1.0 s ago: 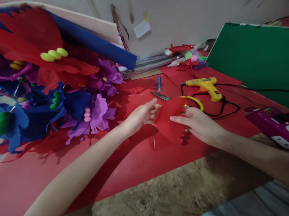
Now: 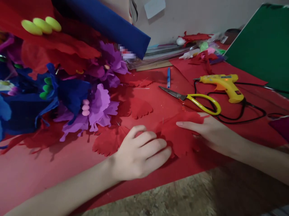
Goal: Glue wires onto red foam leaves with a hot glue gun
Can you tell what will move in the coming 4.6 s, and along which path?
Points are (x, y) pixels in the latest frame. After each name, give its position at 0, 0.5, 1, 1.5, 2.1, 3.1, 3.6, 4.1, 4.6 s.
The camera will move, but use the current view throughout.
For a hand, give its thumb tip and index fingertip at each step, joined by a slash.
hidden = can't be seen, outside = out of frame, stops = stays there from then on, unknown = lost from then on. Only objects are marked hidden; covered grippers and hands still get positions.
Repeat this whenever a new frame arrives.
red foam leaf: (180, 136) (174, 139) (170, 136) stops
left hand: (163, 149)/(168, 151) (160, 157)/(163, 158) (159, 149)/(163, 150) (158, 150)/(162, 152) (158, 149)/(161, 150) (152, 141)/(157, 138) (152, 141)/(157, 137) (152, 142)/(159, 138) (154, 145)/(161, 141)
right hand: (176, 126)/(175, 123) (173, 126)/(172, 128) (166, 120)/(169, 123) stops

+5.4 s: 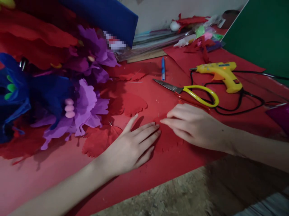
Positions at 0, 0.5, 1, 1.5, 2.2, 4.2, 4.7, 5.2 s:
red foam leaf: (168, 136) (165, 137) (164, 136) (165, 136) (158, 139) (160, 133) stops
long translucent glue stick: hidden hidden hidden hidden hidden hidden (148, 21) (178, 2)
left hand: (153, 146)/(161, 134) (153, 144)/(161, 133) (152, 150)/(161, 133) (152, 163)/(165, 145) (161, 168)/(167, 135) unknown
right hand: (172, 123)/(163, 124) (169, 131)/(157, 125) (168, 128)/(159, 118) (170, 128)/(159, 119) (174, 128)/(166, 129) (149, 38)/(152, 32) (160, 15)/(165, 5) outside

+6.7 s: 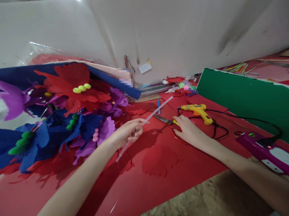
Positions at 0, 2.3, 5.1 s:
scissors with yellow and red handles: (172, 123) (168, 135) (173, 126)
long translucent glue stick: (145, 122) (149, 131) (155, 180)
left hand: (144, 124)/(148, 125) (154, 124)/(156, 134) (185, 192)/(188, 175)
right hand: (174, 128)/(171, 121) (164, 141)/(163, 141) (152, 85)/(152, 83)

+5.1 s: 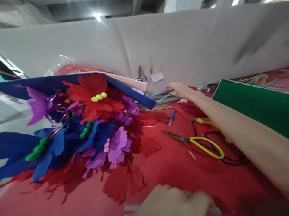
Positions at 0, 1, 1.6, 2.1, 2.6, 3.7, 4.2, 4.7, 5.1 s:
yellow hot glue gun: (209, 122) (209, 122) (215, 123) (213, 115) (210, 104) (179, 130) (179, 132) stops
long translucent glue stick: (174, 209) (175, 162) (223, 126) (225, 124) (229, 121) (282, 130) outside outside outside
left hand: outside/(217, 210) (179, 144)/(170, 132) (187, 189)/(189, 173) (183, 204)/(180, 166) (184, 193)/(180, 165) (203, 149)/(204, 155) (202, 151)/(202, 154) (206, 153)/(206, 158) (204, 152)/(209, 160)
right hand: (166, 94)/(166, 93) (174, 181)/(177, 183) (219, 127)/(219, 123) unknown

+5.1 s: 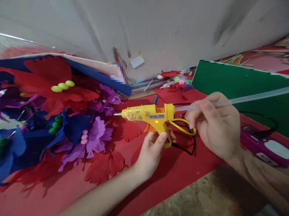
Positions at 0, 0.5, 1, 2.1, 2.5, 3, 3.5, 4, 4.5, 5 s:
red foam leaf: (135, 157) (135, 157) (135, 157) (135, 157) (135, 157) (147, 156) (147, 156) (143, 168) (135, 172) (134, 173)
yellow hot glue gun: (153, 115) (156, 115) (161, 119) (158, 107) (172, 95) (175, 103) (175, 106) (165, 122) (161, 131) (160, 132)
long translucent glue stick: (230, 102) (227, 109) (226, 102) (187, 108) (195, 90) (191, 90) (189, 93) (178, 98) (170, 104) (167, 109)
left hand: (166, 130)/(174, 137) (169, 133)/(172, 139) (177, 135)/(176, 142) (170, 132)/(171, 127) (140, 142)/(154, 139) (141, 151)/(149, 143) (140, 147)/(146, 148) (129, 161)/(138, 164) (129, 162)/(135, 165) (130, 164)/(136, 166)
right hand: (200, 101)/(201, 109) (190, 112)/(189, 115) (194, 105)/(194, 117) (158, 128)/(158, 125) (172, 109)/(177, 115) (172, 121)/(183, 115) (172, 122)/(184, 118) (165, 138)/(174, 126) (164, 139)/(172, 136) (164, 140)/(172, 140)

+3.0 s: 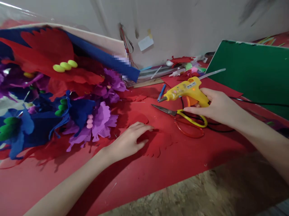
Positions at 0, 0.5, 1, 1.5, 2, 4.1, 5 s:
red foam leaf: (154, 143) (154, 143) (150, 155) (141, 158) (140, 159) stops
yellow hot glue gun: (188, 89) (188, 93) (174, 112) (169, 120) (168, 121) (176, 116) (166, 122)
long translucent glue stick: (211, 73) (207, 78) (192, 84) (183, 90) (179, 96) (182, 96) (172, 103)
left hand: (146, 139)/(154, 131) (145, 135)/(151, 136) (134, 147)/(143, 151) (134, 149)/(140, 152) (135, 150)/(140, 153) stops
right hand: (182, 109)/(196, 105) (182, 112)/(196, 107) (172, 128)/(183, 116) (172, 128)/(181, 126) (172, 129)/(181, 130) (174, 133)/(188, 125) (163, 138)/(180, 128)

